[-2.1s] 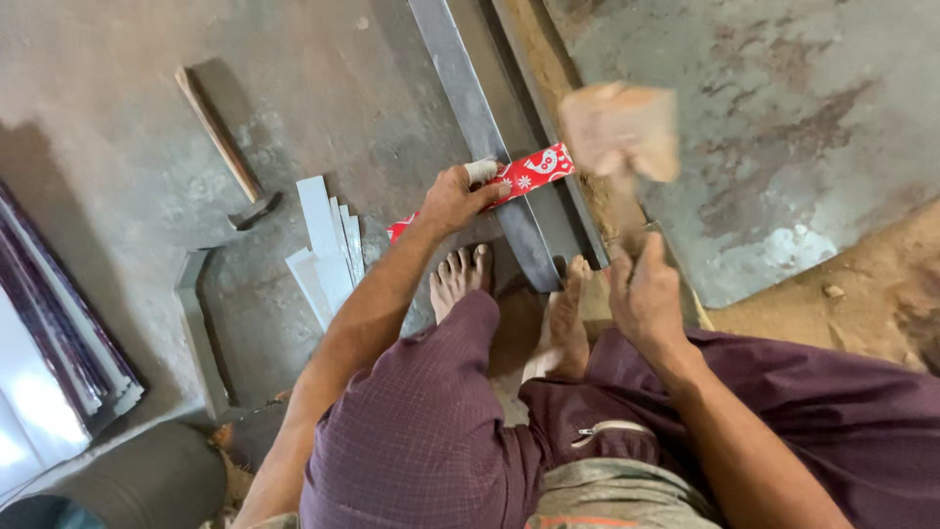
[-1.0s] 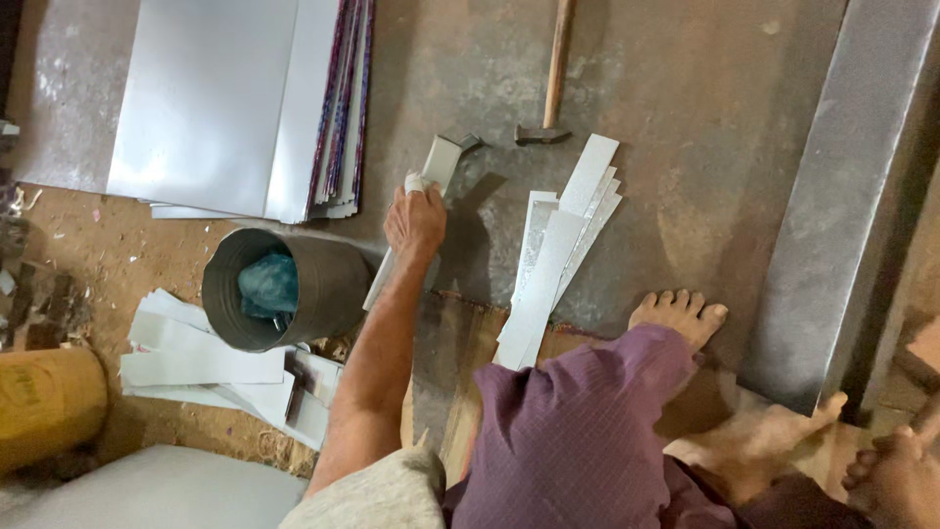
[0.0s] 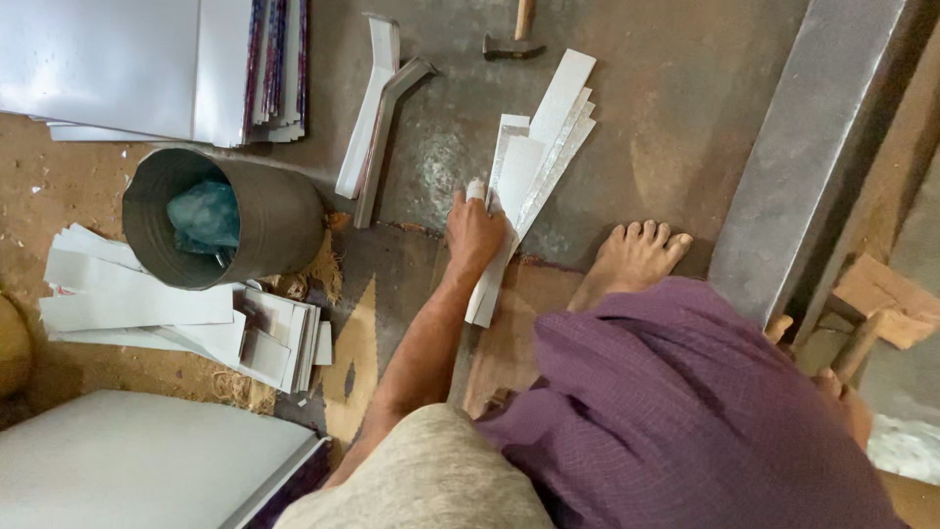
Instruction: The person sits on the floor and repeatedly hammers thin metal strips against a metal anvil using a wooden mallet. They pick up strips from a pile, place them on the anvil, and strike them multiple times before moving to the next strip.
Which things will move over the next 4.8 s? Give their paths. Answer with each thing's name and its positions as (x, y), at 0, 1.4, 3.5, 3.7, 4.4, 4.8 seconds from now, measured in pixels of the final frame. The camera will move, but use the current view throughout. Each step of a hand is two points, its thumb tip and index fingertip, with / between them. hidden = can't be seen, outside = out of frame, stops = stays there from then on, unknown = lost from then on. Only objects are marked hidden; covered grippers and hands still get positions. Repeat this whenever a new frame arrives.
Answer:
wooden mallet: (874, 320) (848, 308) stops
bunch of pale metal strips: (511, 198) (597, 112) (679, 206) (673, 203) (656, 168) (688, 193)
left hand: (500, 207)/(486, 199) (586, 111)/(601, 113) (488, 222)/(466, 216) (483, 216)/(449, 198) unknown
right hand: (826, 372)/(811, 386) (592, 170)/(609, 144) (690, 193)/(698, 181) (676, 190)/(679, 181) (658, 170)/(665, 161) (691, 185)/(703, 160)

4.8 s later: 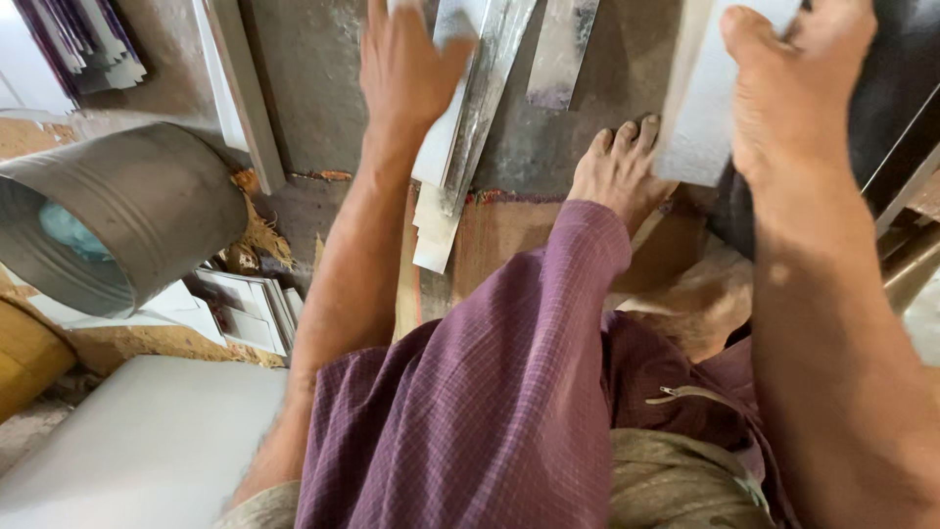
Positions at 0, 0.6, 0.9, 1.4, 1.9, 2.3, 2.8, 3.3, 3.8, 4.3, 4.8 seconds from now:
bunch of pale metal strips: (712, 73) (728, 71) (755, 56) (628, 26) outside outside outside outside outside outside outside
left hand: (472, 26)/outside (423, 80)/(380, 62) (375, 60)/(372, 44) (575, 67)/(590, 45) (490, 72)/(501, 52) (523, 88)/(536, 60) (509, 71)/(520, 46) (520, 45)/(551, 44) (542, 26)/(559, 32) (555, 15)/(561, 26) (536, 22)/(540, 21)
right hand: (726, 20)/outside (724, 57)/(760, 24) (743, 36)/outside (683, 8)/outside (661, 32)/(683, 29) (588, 77)/(628, 42) (689, 38)/outside (587, 38)/(604, 29) (583, 73)/outside (607, 37)/(617, 23) outside

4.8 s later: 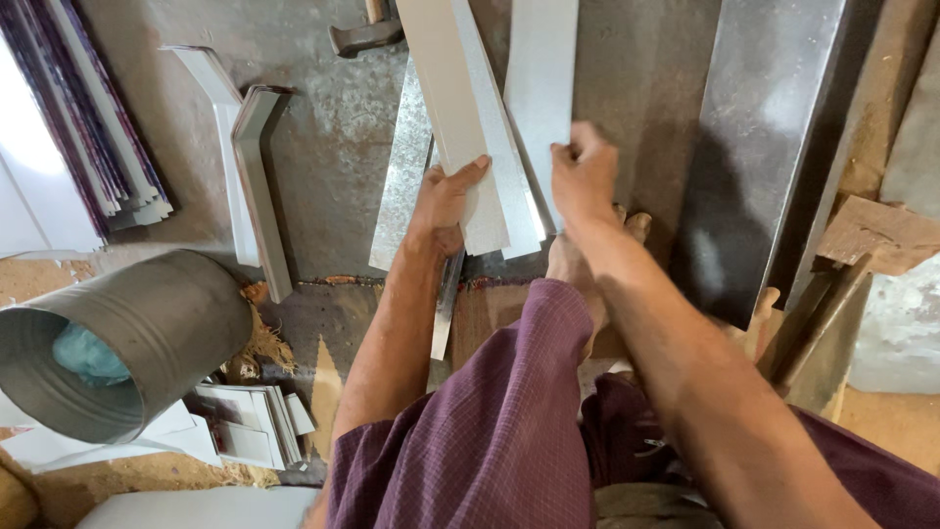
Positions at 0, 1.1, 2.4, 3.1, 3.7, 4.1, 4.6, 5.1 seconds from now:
wooden mallet: (867, 256) (867, 256) (867, 256) (867, 256) (867, 256) (824, 251) outside outside
bunch of pale metal strips: (463, 118) (492, 116) (922, 258) (741, 115) (708, 126) (694, 131) (705, 114) (724, 93)
galvanized metal strip with dark end: hidden (454, 120) (502, 100) stops
left hand: (484, 161)/(488, 158) (476, 158)/(504, 164) outside (752, 59)/(721, 85) unknown
right hand: (556, 141)/(552, 131) (523, 193)/(534, 153) outside (732, 228)/(745, 198) (763, 273)/(818, 235) (777, 327)/(797, 329) (871, 350)/(848, 360) (936, 336)/(875, 338)

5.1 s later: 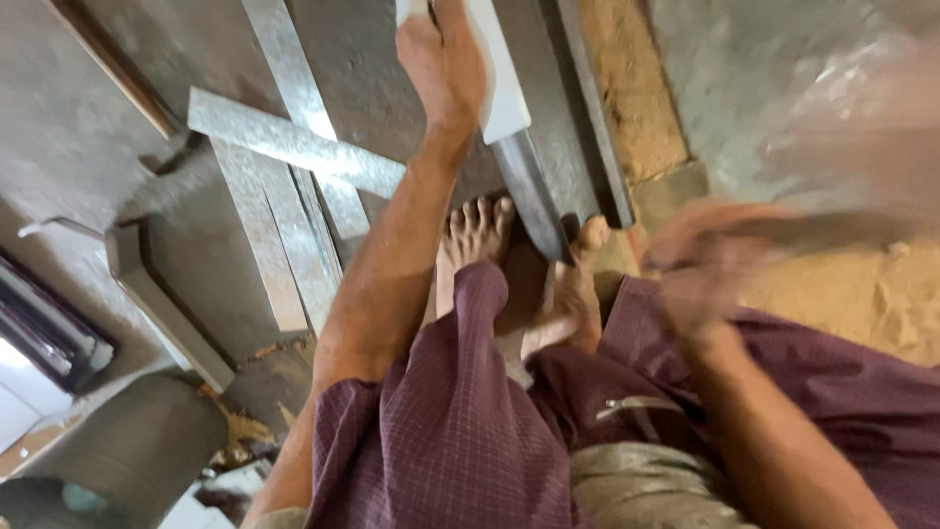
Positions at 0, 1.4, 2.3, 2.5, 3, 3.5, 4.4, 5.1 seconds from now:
wooden mallet: (889, 191) (616, 41) outside outside outside outside (811, 86) outside
bunch of pale metal strips: (492, 51) (499, 100) stops
left hand: outside/(452, 20) outside/(474, 13) outside outside outside outside outside outside
right hand: (722, 203)/(695, 221) (638, 138)/(641, 174) outside outside (674, 37)/(670, 42) (682, 152)/(684, 169) (684, 234)/(688, 234) (677, 97)/(667, 109)

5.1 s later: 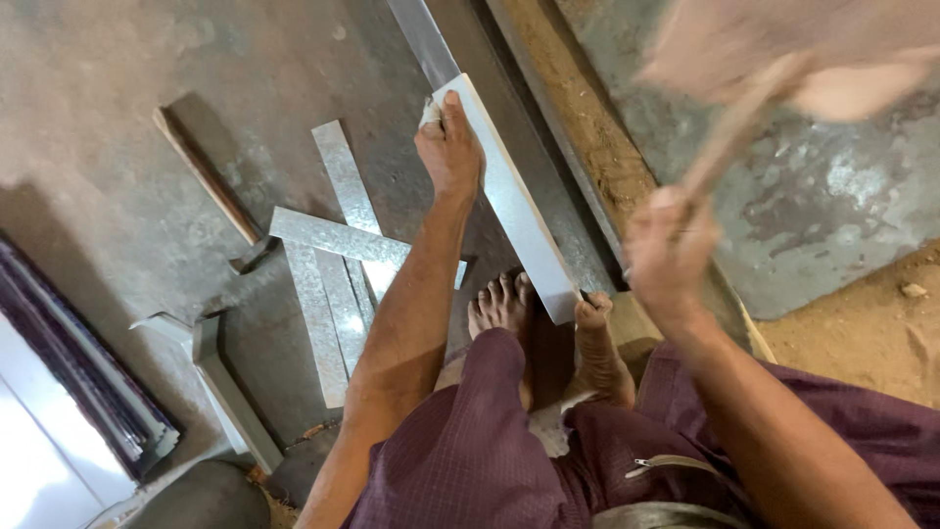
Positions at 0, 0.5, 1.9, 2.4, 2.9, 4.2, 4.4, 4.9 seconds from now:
wooden mallet: (778, 73) (601, 1) (600, 212) (637, 218) (616, 159) (741, 205) (741, 205) (731, 207)
bunch of pale metal strips: (511, 198) (512, 200) (508, 194) (504, 192) (460, 109) (559, 149) (508, 108) (461, 122)
left hand: (449, 89)/(463, 114) (451, 86)/(462, 110) (484, 160)/(484, 188) (511, 214)/(522, 224) (466, 127)/(476, 143) (521, 220)/(512, 180) (492, 227)/(492, 206) (487, 187)/(485, 173)
right hand: (652, 182)/(650, 191) (589, 130)/(602, 142) (669, 279)/(677, 281) (657, 299)/(676, 305) (664, 234)/(665, 251) (539, 200)/(551, 205) (556, 197)/(564, 183) (723, 289)/(752, 282)

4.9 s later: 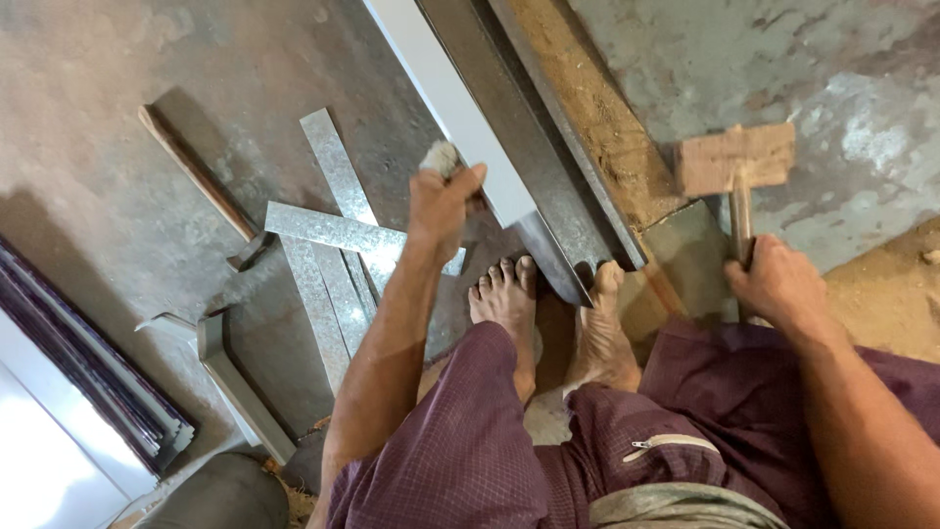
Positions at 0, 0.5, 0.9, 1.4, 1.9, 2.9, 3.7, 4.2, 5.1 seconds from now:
wooden mallet: (737, 178) (697, 125) (853, 63) (597, 171) (587, 147) outside outside (692, 46) (670, 91)
bunch of pale metal strips: (452, 103) (461, 98) (456, 87) (448, 72) (499, 167) (515, 175) (512, 176) stops
left hand: (482, 170)/(480, 155) (484, 152)/(483, 138) (484, 151)/(483, 135) (488, 152)/(480, 152) (538, 242)/(538, 228) (460, 89)/(461, 93) (461, 85)/(462, 88) stops
right hand: (730, 262)/(760, 254) (702, 264)/(710, 264) (718, 233)/(712, 231) (666, 238)/(676, 226) (624, 230)/(651, 235) (643, 28)/(639, 22) (625, 118)/(632, 123) (663, 201)/(675, 211) (657, 235)/(672, 243)

